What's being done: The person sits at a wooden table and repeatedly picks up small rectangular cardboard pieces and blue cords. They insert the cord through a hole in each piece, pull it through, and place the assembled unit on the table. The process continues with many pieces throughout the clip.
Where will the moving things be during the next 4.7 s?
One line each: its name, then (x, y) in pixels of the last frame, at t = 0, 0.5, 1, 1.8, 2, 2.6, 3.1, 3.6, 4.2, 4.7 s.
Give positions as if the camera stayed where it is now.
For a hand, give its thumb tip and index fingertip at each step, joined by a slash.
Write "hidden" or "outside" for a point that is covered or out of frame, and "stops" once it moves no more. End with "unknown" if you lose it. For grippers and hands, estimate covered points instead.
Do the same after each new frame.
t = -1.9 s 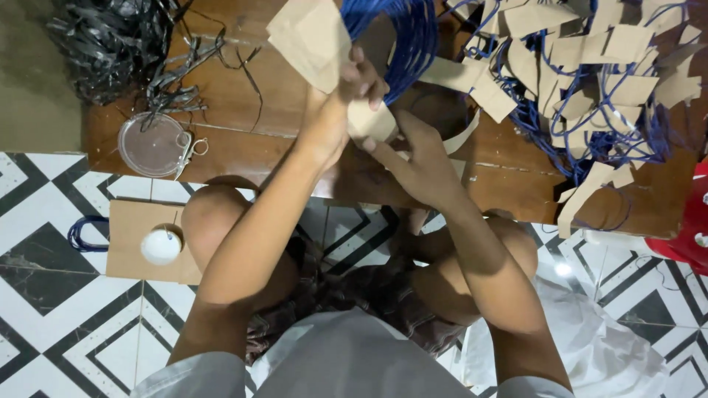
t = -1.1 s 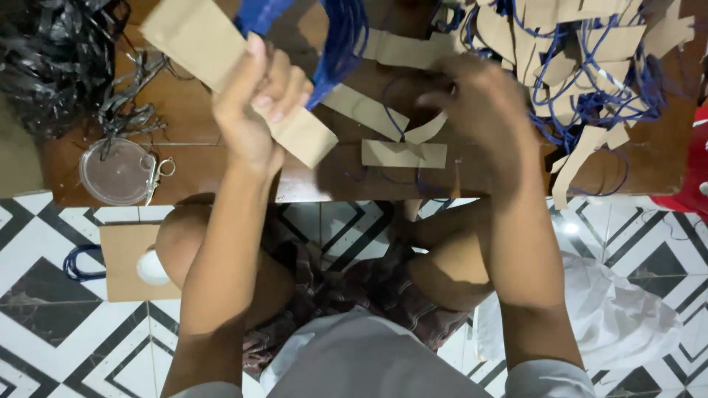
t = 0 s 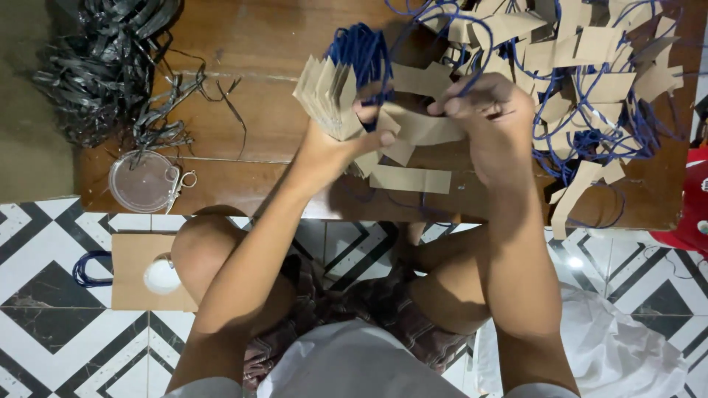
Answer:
bundle of cardboard strips with blue cords: (343, 99) (336, 103) (293, 80) (321, 93) (314, 91) (342, 108) (325, 100) (344, 107) (366, 128) (380, 162)
cardboard strip with blue cord: (423, 126) (423, 115) (363, 109) (353, 109) (351, 110) (350, 125) hidden hidden hidden hidden
left hand: (392, 145)/(382, 87) (390, 127)/(365, 106) (336, 90)/(322, 75) (359, 107)/(344, 80) (362, 114)/(337, 90) (364, 120)/(366, 98) (323, 82)/(341, 97) (370, 113)/(368, 140) (396, 157)/(389, 154) (396, 191)/(383, 167)
right hand: (450, 104)/(459, 91) (446, 87)/(460, 99) (444, 107)/(449, 76) (468, 114)/(465, 99) (462, 98)/(469, 89) (437, 98)/(445, 90) (351, 166)/(354, 136) (380, 146)/(395, 110) (371, 141)/(382, 99) (403, 153)/(405, 130)

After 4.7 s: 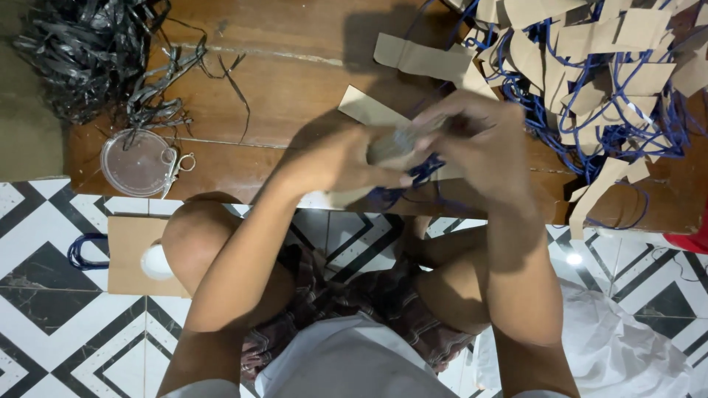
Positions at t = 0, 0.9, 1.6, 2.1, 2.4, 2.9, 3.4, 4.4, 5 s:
bundle of cardboard strips with blue cords: (393, 153) (386, 171) (384, 147) (382, 142) (391, 143) (422, 154) (413, 147) (392, 132) (293, 77)
left hand: (409, 184)/(395, 158) (405, 199)/(415, 172) (398, 161)/(410, 160) (408, 136)/(408, 153) (422, 157)/(426, 149) (424, 175)/(427, 184) (411, 188)/(410, 192) (404, 174)/(399, 81) (305, 44)/(314, 45)
right hand: (418, 144)/(421, 119) (409, 144)/(405, 122) (440, 146)/(428, 118) (411, 155)/(424, 115) (433, 138)/(435, 118) (452, 143)/(455, 99) (444, 121)/(441, 99) (389, 138)/(402, 76) (393, 153)/(388, 109)

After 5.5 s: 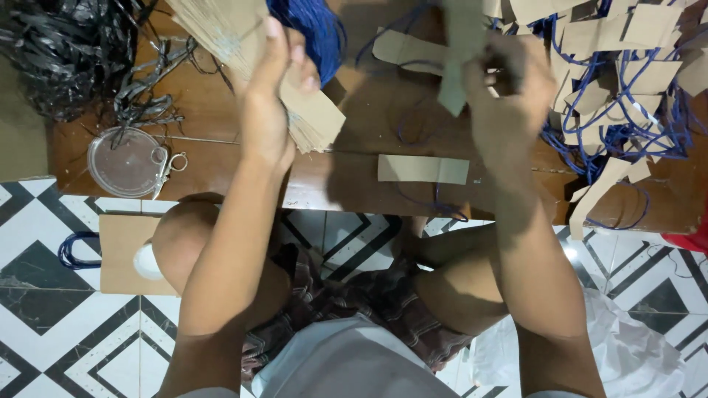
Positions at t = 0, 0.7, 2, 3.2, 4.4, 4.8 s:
bundle of cardboard strips with blue cords: (271, 64) (340, 86) (351, 111) (389, 115) (400, 127) (304, 80)
cardboard strip with blue cord: (461, 53) (362, 81) (351, 138) hidden hidden hidden
left hand: (276, 30)/(293, 44) (362, 138)/(360, 70) (364, 127)/(378, 115) (411, 171)/(377, 52) (376, 169)/(374, 135) (317, 68)/(323, 101)
right hand: (468, 64)/(477, 44) (381, 130)/(375, 122) (448, 85)/(456, 71) (395, 153)/(427, 53) (365, 135)/(385, 101) (432, 111)/(436, 102)

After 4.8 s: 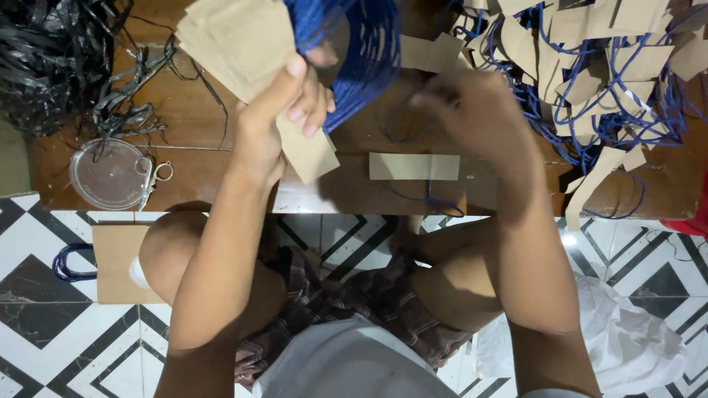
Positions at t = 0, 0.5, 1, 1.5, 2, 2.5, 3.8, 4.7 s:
bundle of cardboard strips with blue cords: (282, 77) (274, 69) (323, 82) (342, 91) (371, 129) (369, 132) (371, 127) (358, 107)
cardboard strip with blue cord: (447, 53) (434, 64) (408, 94) (354, 119) (388, 129) (384, 136) hidden hidden
cardboard strip with blue cord: (415, 53) (417, 26) (381, 21) stops
left hand: (295, 64)/(303, 98) (279, 58)/(311, 35) (315, 80)/(342, 67) (350, 119)/(374, 82) (387, 162)/(385, 128) (392, 167)/(402, 122) (404, 180)/(402, 130) (372, 129)/(382, 118)
right hand: (422, 103)/(425, 94) (416, 115)/(417, 101) (545, 48)/(523, 38) (443, 62)/(447, 31) (428, 88)/(442, 81) (394, 124)/(409, 103) (387, 106)/(394, 60) (413, 107)/(412, 45)

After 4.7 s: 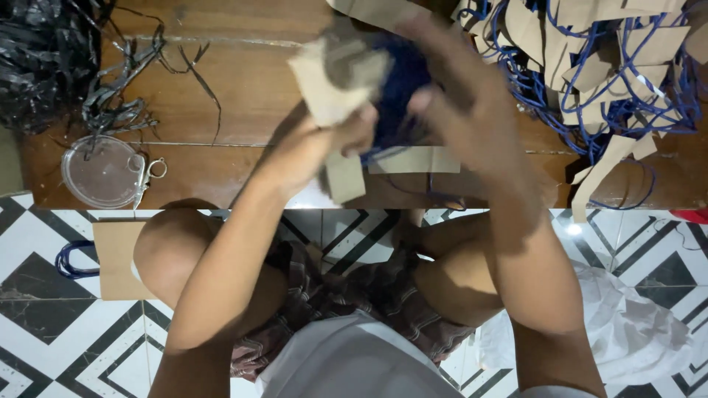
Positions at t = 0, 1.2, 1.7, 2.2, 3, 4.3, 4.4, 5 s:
bundle of cardboard strips with blue cords: (352, 99) (272, 62) (317, 74) (321, 87) (328, 95) (367, 134) (370, 135) (364, 106)
cardboard strip with blue cord: (379, 11) (421, 38) (356, 95) (331, 104) (332, 115) hidden hidden hidden
left hand: (366, 122)/(378, 111) (274, 37)/(309, 30) (333, 128)/(341, 69) (309, 76)/(341, 52) (318, 84)/(360, 100) (364, 185)/(393, 151) (375, 191)/(392, 157) (397, 162)/(394, 127)
right hand: (408, 98)/(406, 33) (445, 57)/(446, 34) (367, 101)/(375, 89) (396, 73)/(422, 27) (415, 58)/(424, 24) (436, 125)/(414, 113) (439, 134)/(418, 108) (376, 128)/(390, 38)

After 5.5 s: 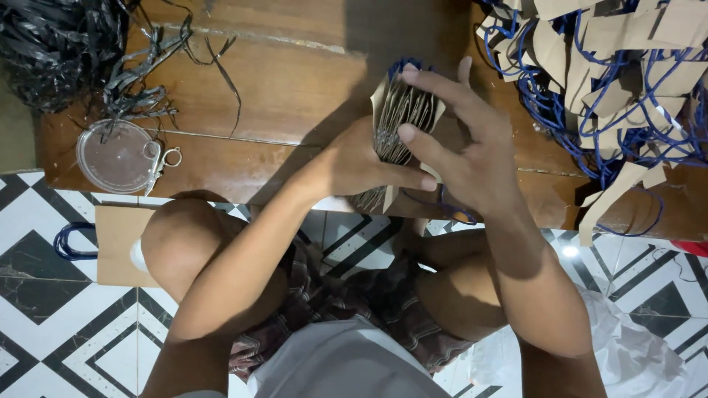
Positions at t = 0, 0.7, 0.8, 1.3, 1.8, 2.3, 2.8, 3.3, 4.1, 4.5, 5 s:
bundle of cardboard strips with blue cords: (402, 127) (410, 135) (421, 145) (414, 185) (385, 100) (341, 80) (336, 73) (363, 93) (331, 77) (332, 76) (412, 105)
left hand: (423, 187)/(425, 149) (410, 185)/(423, 167) (419, 193)/(431, 173) (435, 210)/(439, 206) (403, 116)/(408, 84) (341, 71)/(355, 58) (329, 65)/(337, 35) (381, 100)/(372, 71) (378, 96)/(340, 45) (365, 94)/(350, 49) (434, 160)/(430, 119)
right hand: (404, 135)/(410, 82) (381, 154)/(394, 112) (386, 159)/(407, 126) (403, 121)/(440, 163) (461, 103)/(462, 87) (370, 156)/(363, 148) (386, 134)/(386, 129) (490, 164)/(435, 92) (376, 160)/(397, 101) (390, 154)/(402, 120) (412, 145)/(440, 66)

